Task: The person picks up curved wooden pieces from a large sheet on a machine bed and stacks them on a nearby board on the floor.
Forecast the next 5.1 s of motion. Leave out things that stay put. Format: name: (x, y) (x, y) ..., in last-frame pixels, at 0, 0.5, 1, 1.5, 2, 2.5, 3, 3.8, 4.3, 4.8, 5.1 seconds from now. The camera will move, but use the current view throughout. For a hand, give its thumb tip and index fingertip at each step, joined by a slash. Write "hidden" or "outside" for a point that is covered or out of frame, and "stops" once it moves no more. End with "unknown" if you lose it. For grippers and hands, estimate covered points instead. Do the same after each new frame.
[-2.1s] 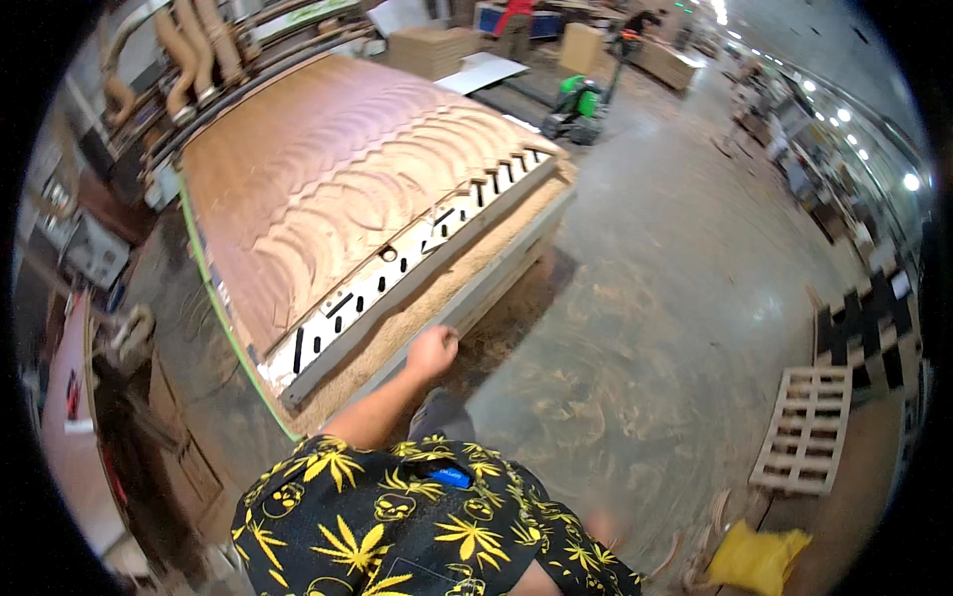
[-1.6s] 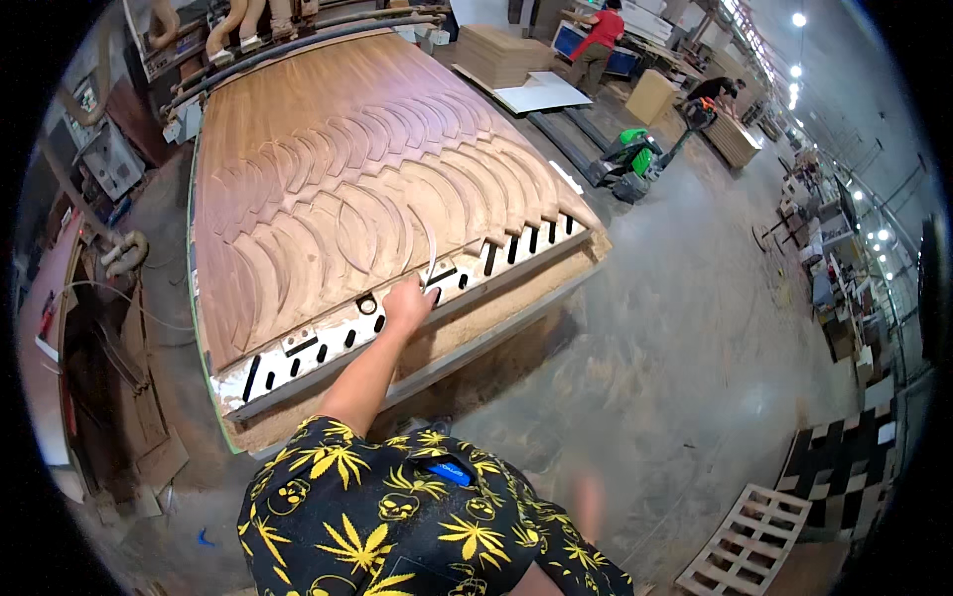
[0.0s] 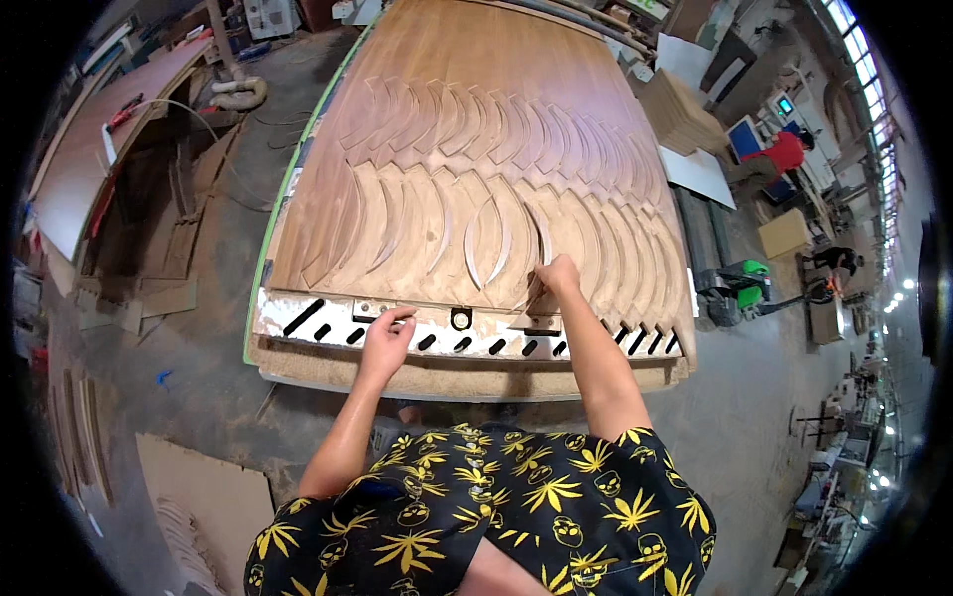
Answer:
bundle of thin curved wood offcuts: (542, 250) (536, 236) (533, 235) (526, 233) (501, 231) (483, 217) (479, 234) (443, 233) (447, 219) (403, 211) (414, 214)
left hand: (412, 320)/(412, 310) (366, 320)/(368, 311) (366, 329)/(368, 321) (373, 353)/(374, 345) (351, 365)/(349, 356) (337, 356)/(336, 347) (303, 330)/(303, 322) (358, 265)/(351, 250) (361, 252)/(362, 247) (324, 254)/(329, 249) (349, 258)/(352, 253)
right hand: (535, 268)/(549, 271) (536, 244)/(553, 248) (530, 241)/(548, 244) (519, 237)/(535, 240) (496, 239)/(511, 235) (481, 219)/(489, 226) (489, 244)/(499, 238) (444, 243)/(463, 240) (450, 239)/(466, 234) (406, 229)/(425, 220) (418, 232)/(439, 227)

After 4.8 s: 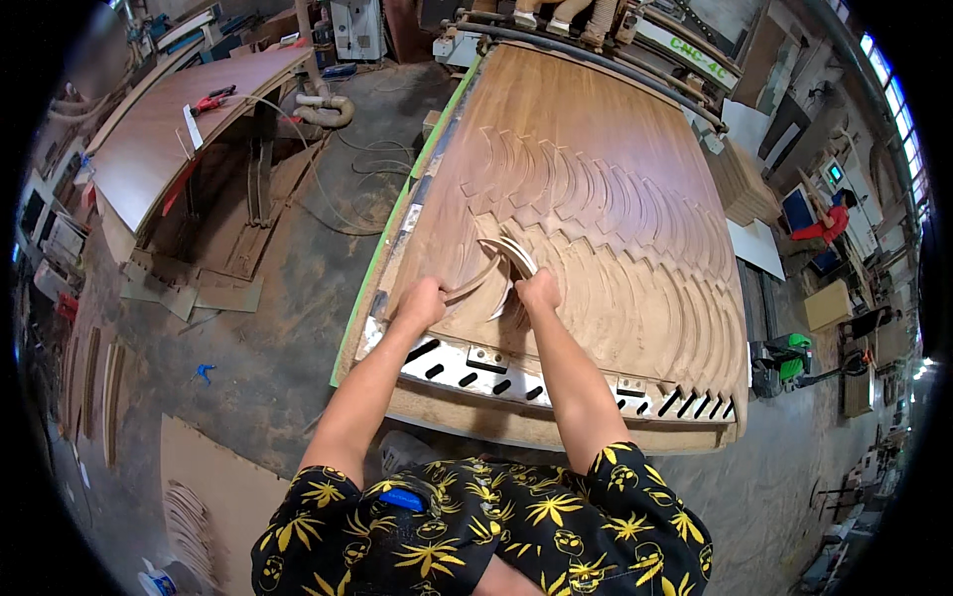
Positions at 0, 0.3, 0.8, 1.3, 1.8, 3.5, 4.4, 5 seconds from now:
bundle of thin curved wood offcuts: (521, 267) (532, 272) (656, 434) outside outside hidden hidden hidden
thin curved wood strip: (474, 280) (485, 280) (524, 283) (515, 283) (667, 396) hidden hidden hidden
left hand: (441, 296)/(446, 292) (467, 304)/(469, 299) (515, 304)/(505, 285) (526, 264)/(521, 268) (687, 389)/(681, 388) unknown
right hand: (520, 284)/(536, 278) (529, 288)/(546, 285) (636, 428)/(645, 426) outside outside unknown

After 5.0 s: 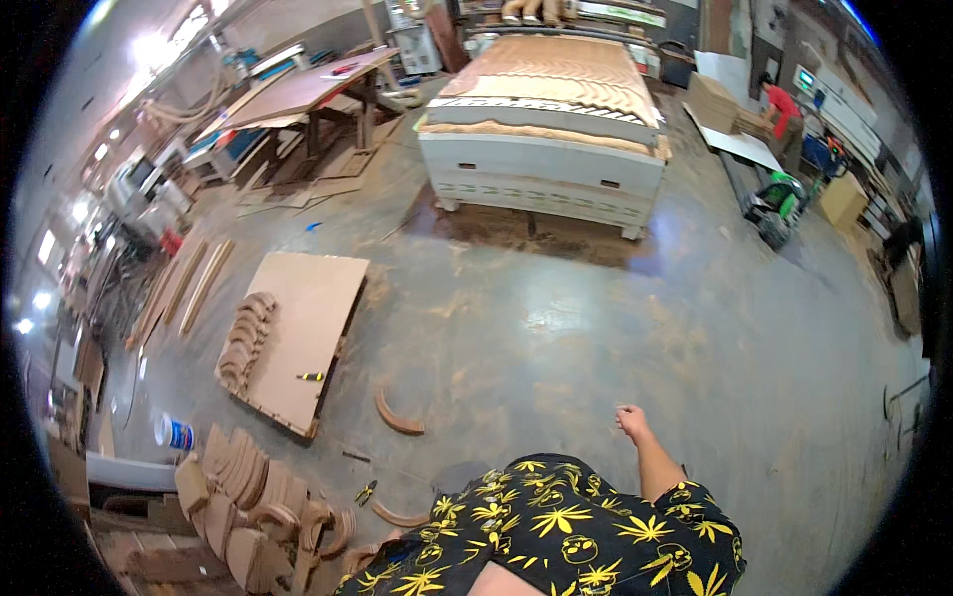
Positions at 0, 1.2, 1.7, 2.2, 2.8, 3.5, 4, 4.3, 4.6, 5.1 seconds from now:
bundle of thin curved wood offcuts: hidden hidden hidden hidden (595, 99) (618, 105) (615, 109) (621, 107) stops
thin curved wood strip: hidden hidden (581, 87) (583, 89) (576, 88) (563, 82) (575, 85) (573, 88) (557, 79) (570, 78)
left hand: (392, 514)/(399, 522) (521, 196)/(517, 195) (571, 102)/(567, 105) (575, 107)/(570, 107) (565, 106)/(562, 106) (545, 95)/(546, 92) (568, 106)/(566, 105) (560, 106)/(559, 107) (541, 95)/(541, 94) (551, 97)/(551, 96)
right hand: (617, 411)/(617, 412) (684, 321)/(682, 326) (686, 290)/(682, 293) (712, 196)/(712, 199) (597, 104)/(599, 105) (615, 106)/(624, 107) (613, 112)/(621, 113) (618, 106)/(625, 109) (633, 109)/(637, 110) (624, 112)/(633, 116)

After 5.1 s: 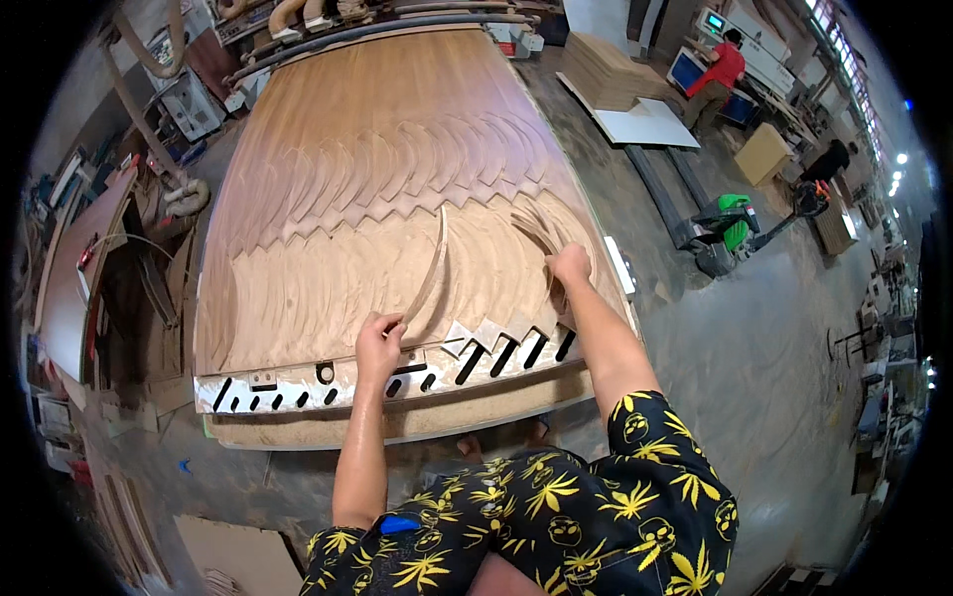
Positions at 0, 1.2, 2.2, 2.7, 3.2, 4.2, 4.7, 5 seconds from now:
bundle of thin curved wood offcuts: (552, 247) (517, 236) outside outside hidden hidden hidden hidden
thin curved wood strip: (435, 273) (435, 407) outside hidden hidden hidden hidden hidden
left hand: (402, 328)/(400, 318) (441, 466)/(430, 461) outside outside outside/(658, 593) outside outside (476, 550)/(467, 543)
right hand: (551, 259)/(566, 256) (528, 247)/(530, 228) outside outside unknown

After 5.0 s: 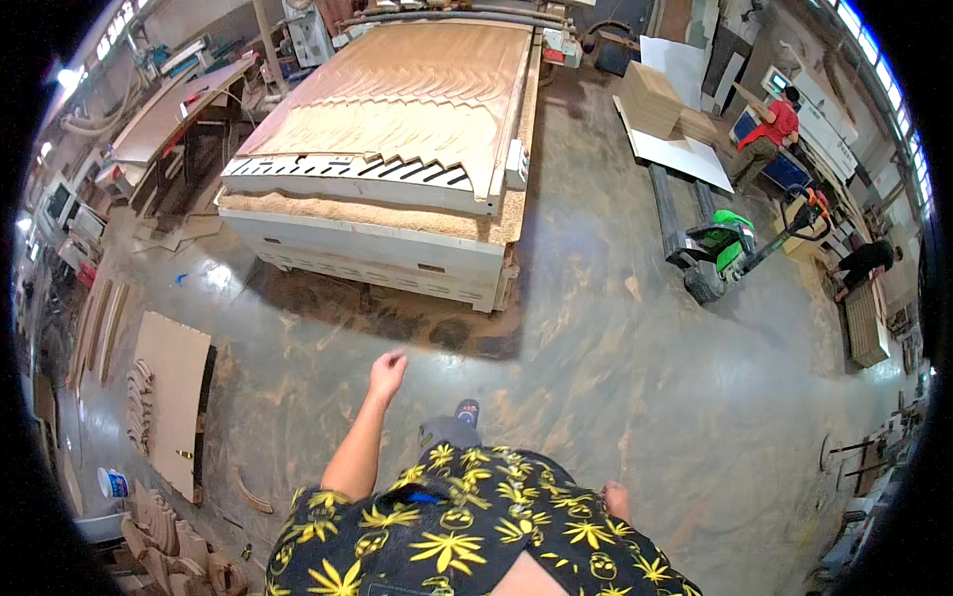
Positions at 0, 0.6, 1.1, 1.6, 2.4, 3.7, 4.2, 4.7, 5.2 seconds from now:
curved wooden piece: hidden hidden hidden (490, 104) (504, 86) (520, 62) (520, 62) hidden hidden
curved wooden piece: hidden hidden hidden (486, 89) (486, 89) (481, 106) (495, 103) (504, 109) (504, 109)
curved wooden piece: hidden hidden hidden hidden (480, 78) (480, 78) (480, 78) (467, 100) (465, 107)
left hand: (405, 357)/(403, 353) (534, 194)/(530, 193) (517, 128)/(511, 129) (498, 116)/(483, 115) (503, 108)/(496, 104) (535, 123)/(526, 120) (536, 123)/(528, 121) (535, 128)/(527, 126) (527, 122)/(519, 120)
right hand: (606, 485)/(602, 488) (636, 414)/(634, 419) (683, 238)/(681, 241) (566, 124)/(562, 125) (498, 97)/(493, 98) (487, 107)/(475, 101) (493, 104)/(485, 107) (472, 106)/(463, 103) (471, 109)/(460, 105)

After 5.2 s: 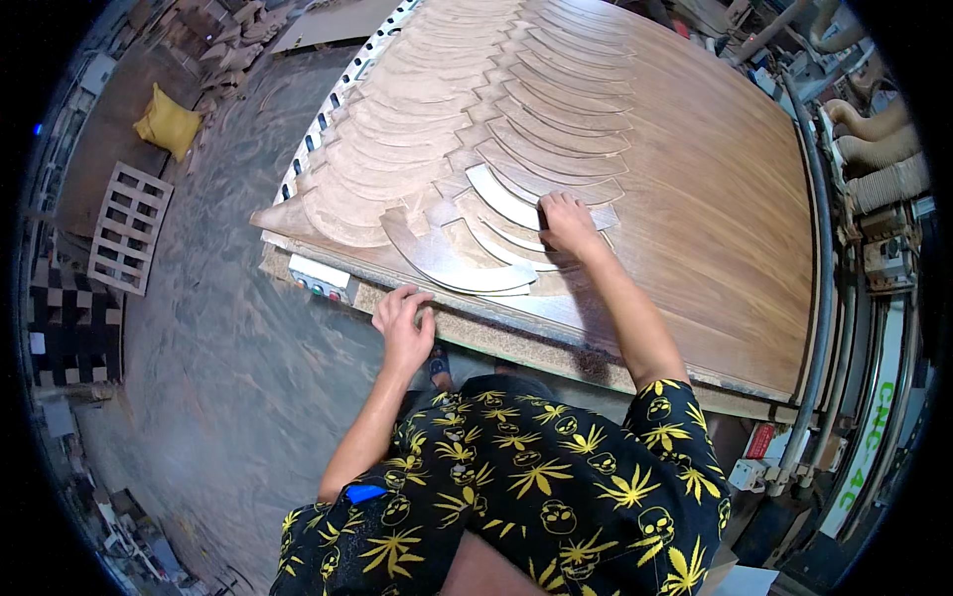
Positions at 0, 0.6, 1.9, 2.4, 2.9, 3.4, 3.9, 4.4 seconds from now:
curved wooden piece: (523, 212) (440, 273) (446, 277) (446, 277) (446, 277) hidden hidden hidden
curved wooden piece: (543, 183) (543, 183) (547, 157) (542, 159) (465, 225) (455, 267) (453, 289) (453, 289)
left hand: (427, 314)/(428, 298) (433, 279)/(415, 280) (428, 290)/(407, 283) (413, 301)/(398, 294) (422, 284)/(417, 283) (448, 267)/(432, 279) (426, 276)/(425, 284) (425, 275)/(425, 283)
right hand: (541, 229)/(547, 207) (477, 248)/(483, 228) (554, 179)/(560, 159) (559, 179)/(561, 157) (489, 244)/(487, 220) (474, 248)/(484, 225) (567, 150)/(572, 139) (571, 157)/(575, 146)

